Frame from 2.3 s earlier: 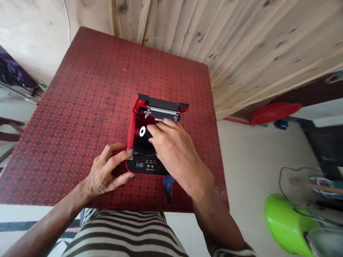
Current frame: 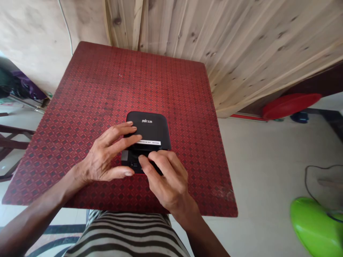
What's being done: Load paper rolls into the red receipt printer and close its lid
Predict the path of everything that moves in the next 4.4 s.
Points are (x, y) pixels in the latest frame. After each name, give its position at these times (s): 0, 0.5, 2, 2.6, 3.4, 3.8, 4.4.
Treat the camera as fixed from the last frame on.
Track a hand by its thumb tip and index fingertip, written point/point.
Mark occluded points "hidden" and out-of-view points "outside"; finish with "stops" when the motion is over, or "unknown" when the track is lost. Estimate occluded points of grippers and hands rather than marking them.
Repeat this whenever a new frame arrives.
black paper roll with white core: hidden hidden hidden (143, 138) (139, 134) (186, 131) (173, 128)
left hand: (133, 174)/(142, 137) (137, 183)/(140, 145) (127, 173)/(124, 153) (128, 171)/(125, 153) stops
right hand: (147, 162)/(138, 160) (145, 160)/(140, 156) (168, 134)/(164, 135) (173, 135)/(168, 136) (142, 133)/(137, 134) (173, 138)/(174, 126) (171, 131)/(171, 124)

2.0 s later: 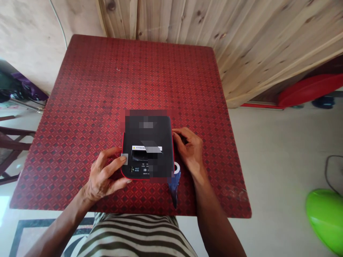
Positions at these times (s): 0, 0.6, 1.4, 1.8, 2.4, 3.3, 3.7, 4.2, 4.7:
black paper roll with white core: hidden (145, 140) (140, 134) (193, 135) (177, 125) stops
black paper roll with white core: (176, 170) (176, 170) (176, 170) (176, 170) (176, 170) (196, 169) (143, 137) (143, 137) (140, 139)
right hand: (172, 132)/(168, 134) (178, 134)/(173, 135) (143, 133)/(138, 134) (177, 141)/(179, 127) (175, 129)/(175, 121) (188, 175)/(181, 160) (149, 141)/(141, 136) (149, 135)/(144, 138) (139, 155)/(134, 151)

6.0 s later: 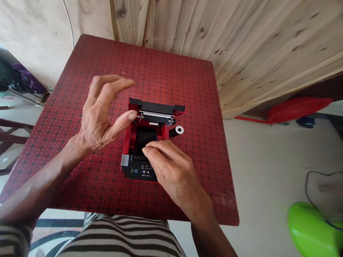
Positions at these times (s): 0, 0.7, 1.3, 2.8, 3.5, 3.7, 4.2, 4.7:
black paper roll with white core: (146, 137) hidden hidden hidden (146, 139) (143, 140) (143, 138) (189, 162)
left hand: (134, 114)/(132, 85) (132, 163)/(142, 142) (134, 196)/(142, 150) (131, 177)/(126, 158) (129, 176)/(126, 158) (129, 176)/(126, 158) (129, 176)/(126, 157) (135, 181)/(126, 155)
right hand: (150, 153)/(140, 154) (155, 175)/(146, 173) (153, 176)/(147, 172) (168, 162)/(160, 162) (173, 155)/(168, 151) (147, 138)/(142, 138) (144, 140)/(141, 138) (184, 166)/(189, 156)

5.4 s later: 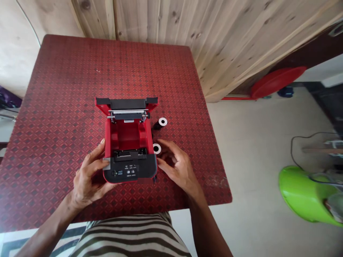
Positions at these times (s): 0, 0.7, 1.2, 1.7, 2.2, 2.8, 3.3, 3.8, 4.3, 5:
black paper roll with white core: (160, 124) (209, 162) (125, 140) (126, 139) (122, 142) (122, 148) hidden hidden hidden hidden
left hand: (119, 176)/(108, 162) (122, 177)/(109, 162) (122, 179)/(110, 162) (122, 178)/(111, 160) (121, 181)/(110, 161) (96, 140)/(104, 101) (122, 193)/(119, 147) (125, 187)/(120, 147) (113, 178)/(105, 164) (114, 181)/(107, 165)
right hand: (156, 157)/(157, 142) (196, 156)/(166, 146) (129, 141)/(123, 144) (130, 137)/(125, 141) (119, 161)/(115, 161) (124, 168)/(116, 166) (126, 172)/(117, 167) (127, 178)/(123, 167) (142, 187)/(160, 169) (143, 177)/(158, 157)

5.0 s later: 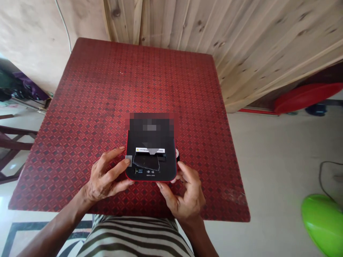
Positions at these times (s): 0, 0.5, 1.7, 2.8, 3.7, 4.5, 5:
black paper roll with white core: hidden hidden (159, 147) (177, 128) stops
black paper roll with white core: (177, 155) (177, 155) hidden (173, 155) (146, 139) (145, 140) (146, 143)
left hand: (131, 178)/(128, 161) (133, 178)/(129, 159) (131, 176)/(128, 158) (131, 175)/(127, 156) (132, 177)/(128, 158) (131, 177)/(128, 158) (126, 183)/(119, 148)
right hand: (161, 179)/(180, 161) (160, 178)/(188, 161) (157, 149)/(154, 139) (181, 158)/(177, 147) (152, 140)/(145, 144) (143, 157)/(135, 150) (144, 157)/(138, 159)

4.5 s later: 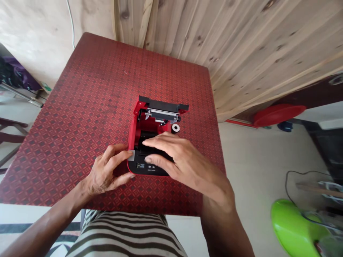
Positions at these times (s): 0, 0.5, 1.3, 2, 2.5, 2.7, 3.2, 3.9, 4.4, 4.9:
red and black receipt printer with hinged lid: (154, 138) (154, 138) (155, 140) (155, 143) (155, 146) (155, 146) (155, 146) (155, 146) (154, 146) (153, 141)
left hand: (132, 171)/(131, 152) (130, 175)/(125, 142) (145, 175)/(151, 141) (147, 181)/(152, 144) (131, 171)/(132, 153) (133, 174)/(133, 152) (132, 173)/(130, 152) (135, 175)/(134, 155) (134, 175)/(132, 155) (133, 176)/(131, 156)
right hand: (147, 152)/(139, 145) (148, 151)/(141, 154) (155, 162)/(149, 159) (157, 172)/(159, 161) (154, 177)/(169, 156) (154, 171)/(167, 155) (153, 174)/(167, 157) (157, 179)/(170, 158) (175, 180)/(181, 156) (159, 135)/(149, 136)

